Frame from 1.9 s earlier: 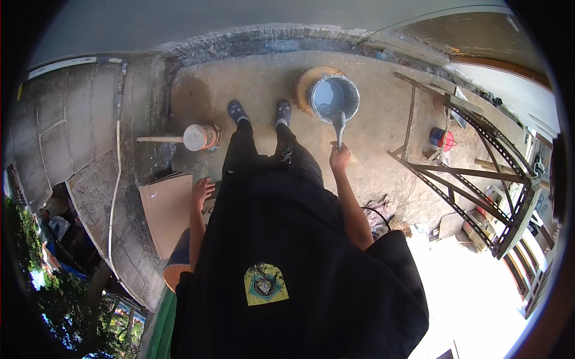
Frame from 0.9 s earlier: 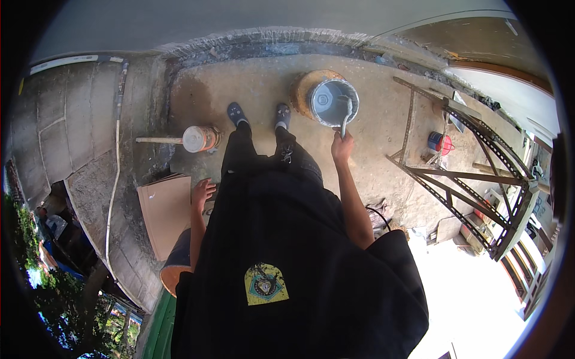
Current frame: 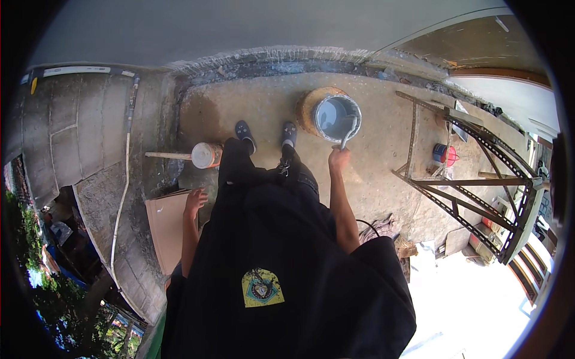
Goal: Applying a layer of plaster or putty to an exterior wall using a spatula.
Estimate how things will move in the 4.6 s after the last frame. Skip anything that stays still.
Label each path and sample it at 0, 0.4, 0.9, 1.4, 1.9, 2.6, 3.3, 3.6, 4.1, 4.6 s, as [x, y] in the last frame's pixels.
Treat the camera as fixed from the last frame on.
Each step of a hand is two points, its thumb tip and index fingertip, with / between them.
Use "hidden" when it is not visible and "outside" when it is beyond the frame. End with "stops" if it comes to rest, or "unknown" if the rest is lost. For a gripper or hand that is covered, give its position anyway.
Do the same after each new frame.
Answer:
wide gray paint-covered brush: [351, 129] [353, 119] outside hidden hidden hidden hidden hidden hidden hidden
left hand: [201, 188]/[205, 189] [204, 174]/[209, 174] [181, 161]/[187, 160] [171, 144]/[176, 142] [186, 141]/[190, 137] [190, 148]/[195, 147] [186, 141]/[191, 140] [194, 152]/[200, 152] [186, 143]/[192, 143] [190, 149]/[196, 148]
right hand: [337, 146]/[334, 145] [336, 132]/[335, 133] [266, 5]/[274, 13] unknown

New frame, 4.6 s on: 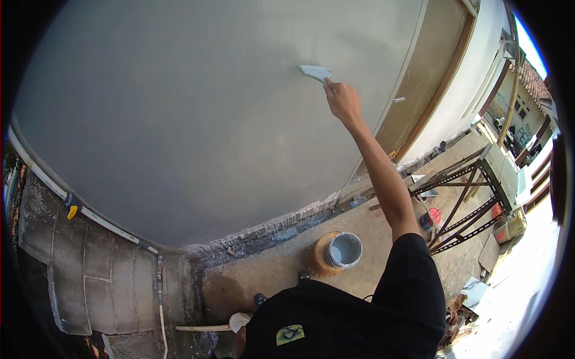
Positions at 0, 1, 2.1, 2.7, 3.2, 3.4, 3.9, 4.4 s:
wide gray paint-covered brush: [317, 74] [330, 95] [296, 163] [257, 27] [251, 81] [261, 65] [249, 41] hidden
left hand: [239, 315]/[242, 314] [244, 319]/[245, 316] [245, 326]/[248, 324] [246, 326]/[249, 324] [242, 318]/[247, 318] [235, 314]/[238, 312] [236, 319]/[240, 320] [226, 318]/[228, 319]
right hand: [328, 87]/[327, 84] [336, 110]/[337, 110] [304, 173]/[308, 176] [281, 48]/[281, 45] [269, 105]/[263, 85] [278, 80]/[280, 72] [267, 67]/[267, 49] outside

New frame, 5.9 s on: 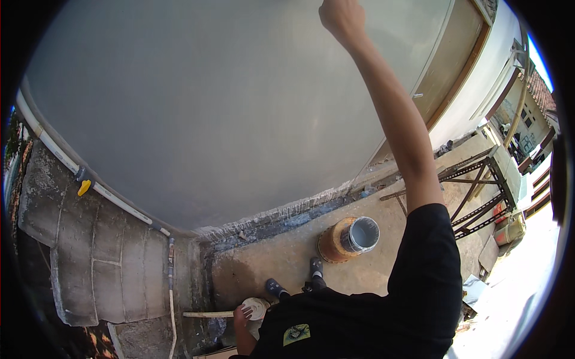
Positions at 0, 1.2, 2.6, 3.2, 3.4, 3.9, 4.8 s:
wide gray paint-covered brush: hidden [351, 44] outside [351, 193] [369, 222] [366, 237] [355, 238]
left hand: [243, 305]/[244, 305] [266, 294]/[268, 294] [256, 298]/[257, 298] [257, 301]/[258, 301] [256, 296]/[257, 297] [274, 317]/[276, 316] [297, 353]/[297, 353]
right hand: [332, 1]/[331, 1] [363, 68]/[364, 51] [370, 2]/outside [353, 208]/[351, 205] [376, 227]/[375, 229] [370, 240]/[375, 242] [358, 237]/[360, 240]

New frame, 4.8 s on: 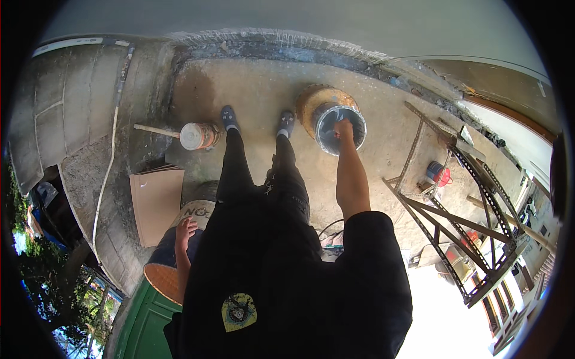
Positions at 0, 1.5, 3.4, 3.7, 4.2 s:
wide gray paint-covered brush: [335, 121] [349, 156] [265, 89] [285, 65] [283, 52]
left hand: [188, 218]/[192, 216] [197, 181]/[201, 180] [274, 120]/[275, 109] [287, 103]/[276, 88] [290, 111]/[294, 94]
right hand: [339, 124]/[338, 128] [344, 173]/[346, 177] [257, 111]/[255, 121] [274, 76]/[274, 85] [271, 64]/[270, 70]

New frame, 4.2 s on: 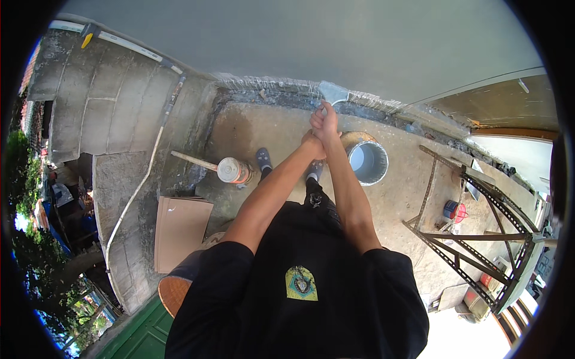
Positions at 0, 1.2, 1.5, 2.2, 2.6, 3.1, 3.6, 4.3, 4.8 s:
wide gray paint-covered brush: [332, 94] outside hidden hidden outside hidden hidden hidden hidden
left hand: [332, 143]/[334, 130] [253, 156]/[254, 156] [234, 156]/[236, 158] [221, 152]/[224, 154] [225, 143]/[227, 144] [230, 136]/[234, 137] [229, 142]/[233, 140] [234, 156]/[238, 153] [233, 151]/[238, 147]
right hand: [323, 102]/[322, 107] outside unknown

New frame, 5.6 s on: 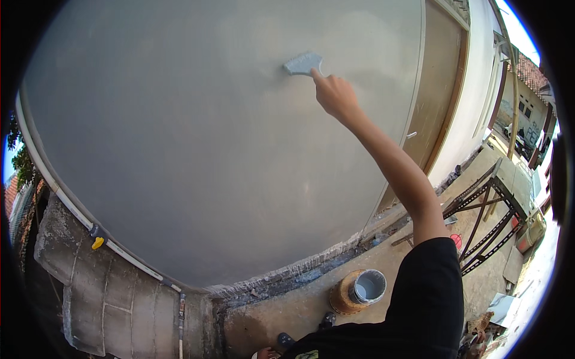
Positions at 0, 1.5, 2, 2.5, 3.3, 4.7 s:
wide gray paint-covered brush: [305, 65] [385, 277] [362, 291] [365, 297] [381, 289] [385, 292]
left hand: [266, 348]/[266, 344] [271, 354]/[272, 354] outside outside outside outside
right hand: [323, 86]/[319, 76] [395, 278]/[393, 283] [367, 292]/[370, 292] [366, 288]/[370, 287] [389, 293]/[391, 293] [390, 305]/[392, 302]

